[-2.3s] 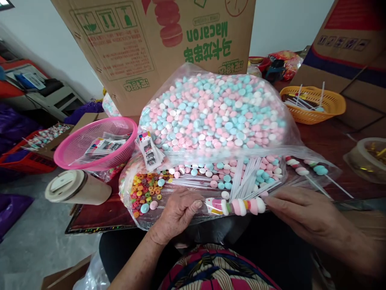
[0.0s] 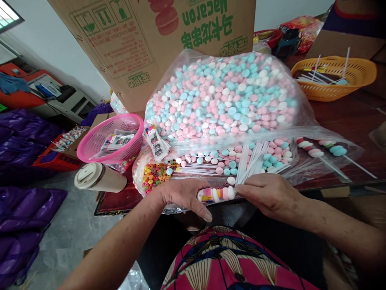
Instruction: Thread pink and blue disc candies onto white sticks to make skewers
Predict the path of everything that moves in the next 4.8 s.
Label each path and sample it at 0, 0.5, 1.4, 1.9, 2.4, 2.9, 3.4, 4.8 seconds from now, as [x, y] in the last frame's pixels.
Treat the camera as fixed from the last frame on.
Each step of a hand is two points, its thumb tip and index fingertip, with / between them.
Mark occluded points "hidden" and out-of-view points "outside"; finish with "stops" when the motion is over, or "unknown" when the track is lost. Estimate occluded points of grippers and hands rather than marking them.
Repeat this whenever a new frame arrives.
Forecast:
pastel multicolor candy skewer: [217, 194] [220, 189] [216, 195] [202, 209] [187, 212] [172, 233] [162, 210] [184, 215]
clear printed candy wrapper: [211, 191] [212, 189] [216, 195] [203, 208] [187, 212] [171, 236] [162, 210] [184, 218]
right hand: [245, 191]/[239, 194] [238, 187]/[237, 193] [233, 188]/[233, 196] [210, 194]/[196, 189] [186, 196]/[192, 203] [184, 203]/[173, 201] [173, 187]/[177, 195] [187, 197]/[188, 201]

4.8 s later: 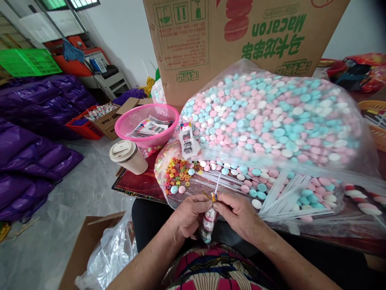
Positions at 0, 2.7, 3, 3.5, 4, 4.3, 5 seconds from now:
left hand: [217, 204]/[214, 210] [193, 141]/[177, 135] [192, 144]/[178, 137] [192, 144]/[178, 136] [190, 143]/[178, 136] [192, 138]/[179, 134] [194, 138]/[181, 134]
right hand: [215, 203]/[213, 207] [197, 136]/[194, 135] [182, 129]/[185, 126] [183, 129]/[185, 124] unknown

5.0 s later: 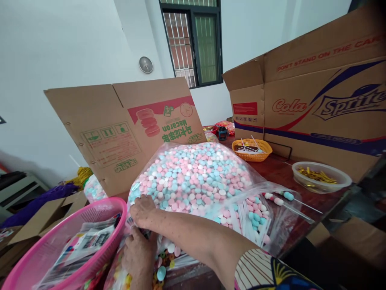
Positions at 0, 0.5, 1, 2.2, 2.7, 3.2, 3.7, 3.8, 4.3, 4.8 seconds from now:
red, white and pink candy skewer: [274, 199] [274, 199] [274, 199] [274, 199] [264, 247] [256, 268] [242, 280] [239, 282] [231, 286] [228, 289]
clear printed candy wrapper: hidden [139, 225] [168, 207] [237, 245] [235, 251] [236, 274] [240, 277] [238, 279] [226, 283] [230, 284]
left hand: [152, 225]/[137, 228] [155, 231]/[134, 233] [140, 232]/[129, 225] [228, 246]/[232, 246] [225, 251]/[231, 252] outside/[240, 260] outside/[253, 276] outside/[249, 268] outside/[232, 286] outside/[229, 289]
right hand: [134, 216]/[135, 209] [136, 221]/[137, 220] [168, 197]/[166, 199] [289, 198]/[287, 205] [305, 241]/[286, 233] unknown

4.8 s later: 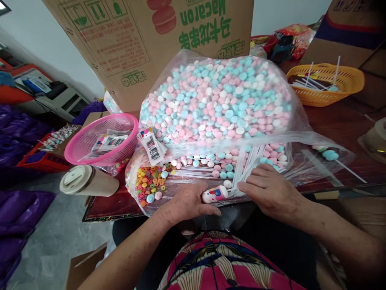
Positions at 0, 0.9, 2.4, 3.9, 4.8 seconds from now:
red, white and pink candy skewer: [211, 196] [200, 214] [191, 208] [188, 209] [189, 224]
clear printed candy wrapper: [212, 196] [192, 215] [167, 215] [172, 216] [172, 233]
left hand: [220, 212]/[211, 198] [196, 199]/[200, 205] [164, 217]/[171, 217] [174, 192]/[178, 197] [177, 208]/[183, 200]
right hand: [245, 191]/[238, 194] [204, 192]/[200, 183] [170, 200]/[177, 211] [174, 193]/[169, 191] [178, 210]/[172, 210]

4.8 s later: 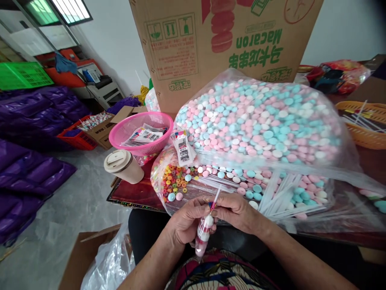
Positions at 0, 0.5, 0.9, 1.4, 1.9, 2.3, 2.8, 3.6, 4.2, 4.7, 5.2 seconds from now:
red, white and pink candy skewer: [204, 232] [209, 233] [208, 229] [206, 228] [209, 225] [208, 225] [206, 193] [205, 180] [291, 186] hidden hidden
clear printed candy wrapper: [203, 234] [209, 236] [208, 232] [206, 230] [209, 227] [207, 228] [206, 193] [205, 180] [291, 186] hidden hidden
left hand: [212, 211]/[215, 205] [216, 209]/[215, 206] [216, 199]/[210, 200] [216, 196]/[212, 200] [211, 193]/[208, 198] [212, 194]/[212, 199] [178, 179]/[205, 187] [212, 192]/[225, 197] [256, 231]/[245, 244] [223, 197]/[222, 201] [190, 178]/[190, 171]
right hand: [212, 213]/[204, 211] [216, 209]/[209, 200] [212, 200]/[217, 207] [216, 203]/[221, 215] [214, 199]/[209, 204] [211, 200]/[211, 212] [216, 206]/[216, 215] [210, 204]/[213, 213] [281, 187]/[273, 187] outside/[378, 246] [182, 145]/[179, 134]

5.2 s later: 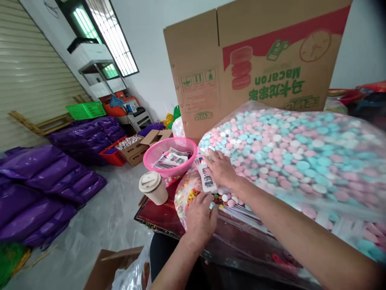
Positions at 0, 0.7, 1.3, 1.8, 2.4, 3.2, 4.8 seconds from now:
clear printed candy wrapper: [206, 175] [197, 170] [220, 191] [275, 241] [282, 238] [293, 234] [303, 239]
left hand: [216, 205]/[216, 197] [214, 192]/[212, 180] [230, 199]/[218, 183] [283, 248]/[285, 253] [286, 244]/[279, 249] [281, 232]/[280, 241] [289, 238]/[297, 238]
right hand: [207, 169]/[204, 158] [203, 171]/[202, 174] [231, 185]/[232, 190] [296, 222]/[268, 220] [287, 240]/[286, 242] outside unknown

